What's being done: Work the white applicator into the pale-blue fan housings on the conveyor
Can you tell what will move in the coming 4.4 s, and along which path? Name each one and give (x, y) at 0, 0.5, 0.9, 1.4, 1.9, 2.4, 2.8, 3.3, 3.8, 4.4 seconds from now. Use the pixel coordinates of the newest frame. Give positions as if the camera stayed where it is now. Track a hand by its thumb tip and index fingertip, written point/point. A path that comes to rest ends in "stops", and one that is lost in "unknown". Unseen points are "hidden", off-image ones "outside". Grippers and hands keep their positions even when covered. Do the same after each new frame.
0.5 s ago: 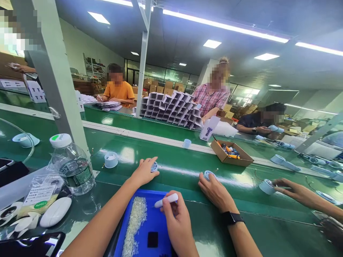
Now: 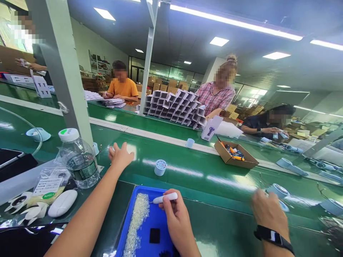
white applicator pen: (166, 198) (184, 202) (182, 203) (176, 206) (170, 224) (171, 217) (163, 223) (182, 195) (185, 194) (181, 192)
pale-blue fan housing: (112, 152) (135, 152) (138, 152) (139, 153) (136, 157) (137, 157) (133, 155) (155, 167) (165, 172) (170, 168)
left hand: (133, 152)/(126, 145) (141, 147)/(133, 141) (147, 147)/(137, 140) (149, 148)/(140, 143) (151, 149)/(143, 145) (152, 149)/(143, 146) (149, 142)/(146, 144) (166, 154)/(162, 158) (173, 159)/(167, 163) (177, 157)/(170, 164)
right hand: (167, 197)/(164, 197) (180, 195)/(184, 206) (178, 196)/(181, 207) (172, 201)/(174, 210) (167, 213)/(168, 221) (168, 207)/(171, 216) (160, 222)/(162, 230) (183, 199)/(183, 193) (187, 198)/(186, 192) (180, 197)/(178, 190)

